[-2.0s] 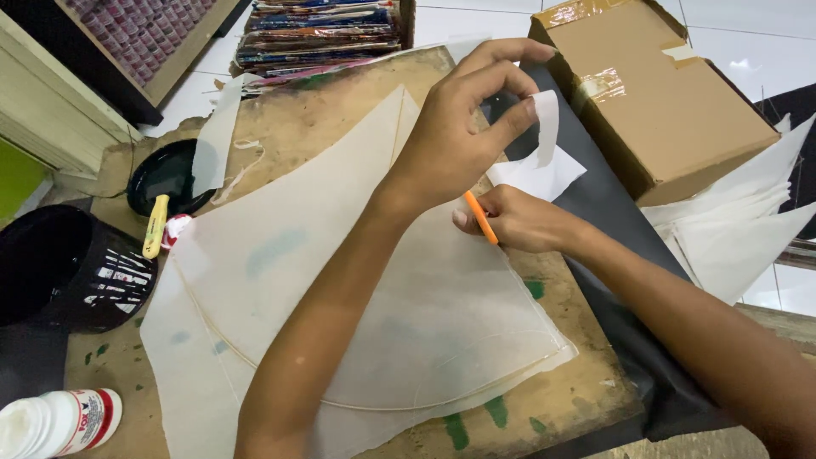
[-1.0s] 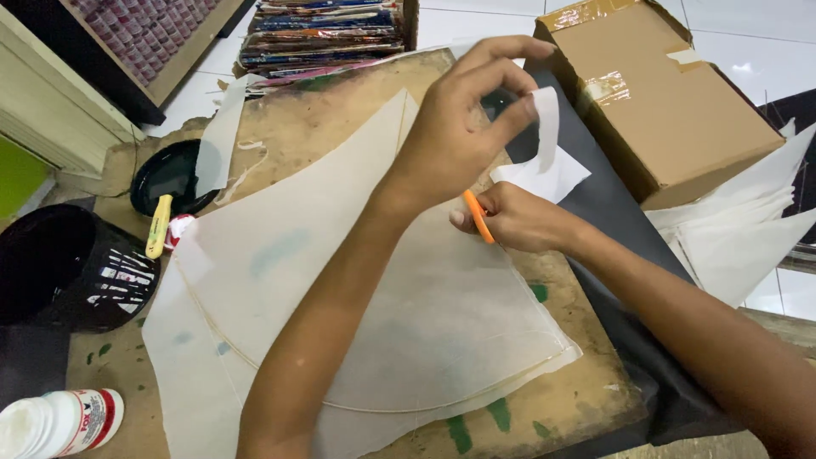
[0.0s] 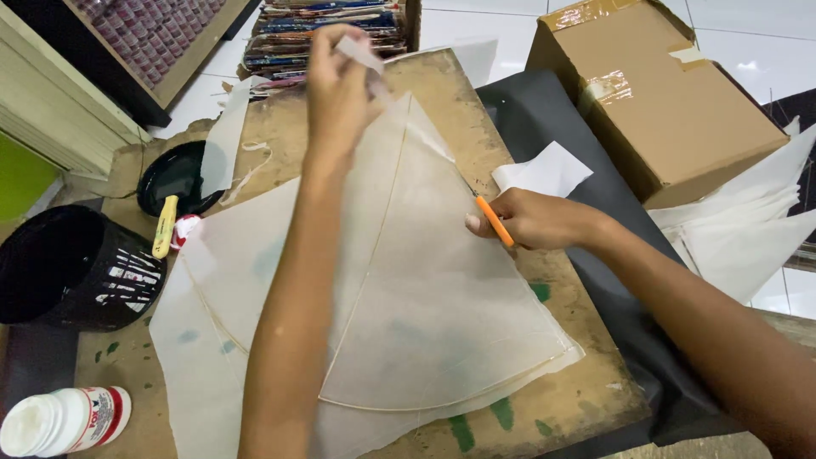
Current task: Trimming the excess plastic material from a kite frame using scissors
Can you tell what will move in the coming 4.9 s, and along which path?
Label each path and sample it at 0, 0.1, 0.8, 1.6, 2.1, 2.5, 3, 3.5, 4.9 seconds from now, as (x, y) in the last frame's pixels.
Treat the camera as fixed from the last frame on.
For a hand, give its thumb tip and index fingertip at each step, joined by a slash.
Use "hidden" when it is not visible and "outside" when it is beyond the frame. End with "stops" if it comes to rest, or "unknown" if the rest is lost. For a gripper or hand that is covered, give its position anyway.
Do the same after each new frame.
orange-handled scissors: (481, 201) (484, 201) (489, 186) (485, 192) (482, 192) (522, 152) (682, 83) (575, 144) (512, 205)
narrow white plastic strip: (383, 89) (399, 137) (437, 147) (457, 138) (477, 122) (435, 29) (466, 186) stops
left hand: (368, 47)/(363, 36) (350, 72)/(327, 37) (450, 145)/(440, 141) (458, 122)/(457, 136) (478, 112)/(469, 134) (414, 49)/(412, 55) (440, 94)/(457, 71) (421, 194)/(424, 172) (410, 129)/(405, 110)
right hand: (464, 227)/(521, 226) (466, 226)/(519, 234) (470, 218)/(508, 243) (468, 228)/(509, 246) (462, 224)/(517, 238) (492, 176)/(517, 206) (620, 128)/(621, 132) (516, 197)/(533, 178) (521, 219)/(529, 252)

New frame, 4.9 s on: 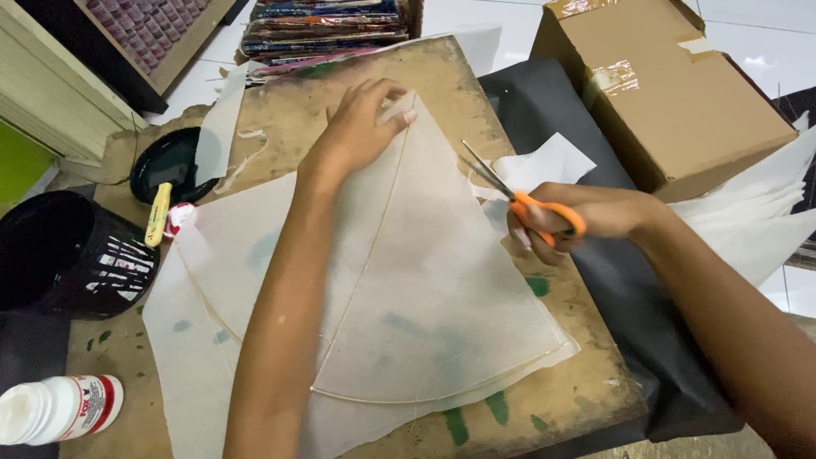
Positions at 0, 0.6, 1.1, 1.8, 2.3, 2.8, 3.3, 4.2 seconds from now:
orange-handled scissors: (514, 196) (572, 117) (486, 192) (475, 185) stops
left hand: (410, 116)/(405, 96) (408, 121)/(404, 89) (417, 123)/(410, 91) (410, 117)/(408, 80) stops
right hand: (522, 210)/(529, 244) (549, 119)/(543, 171) (478, 215)/(524, 235) (465, 208)/(508, 214) (465, 210)/(509, 211) (466, 202)/(511, 209) (464, 204)/(504, 215) (469, 203)/(511, 203)

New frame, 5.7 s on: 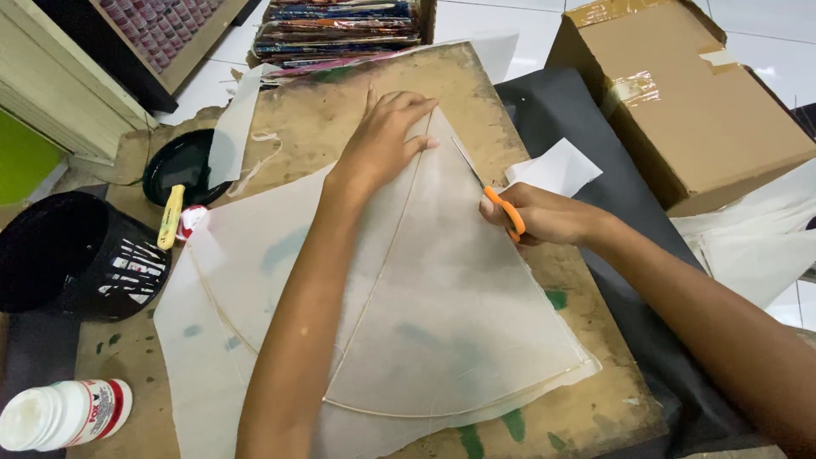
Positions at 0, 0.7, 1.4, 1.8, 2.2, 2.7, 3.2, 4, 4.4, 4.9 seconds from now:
left hand: (435, 143)/(440, 105) (432, 132)/(435, 94) (432, 133)/(436, 99) (438, 131)/(436, 91) stops

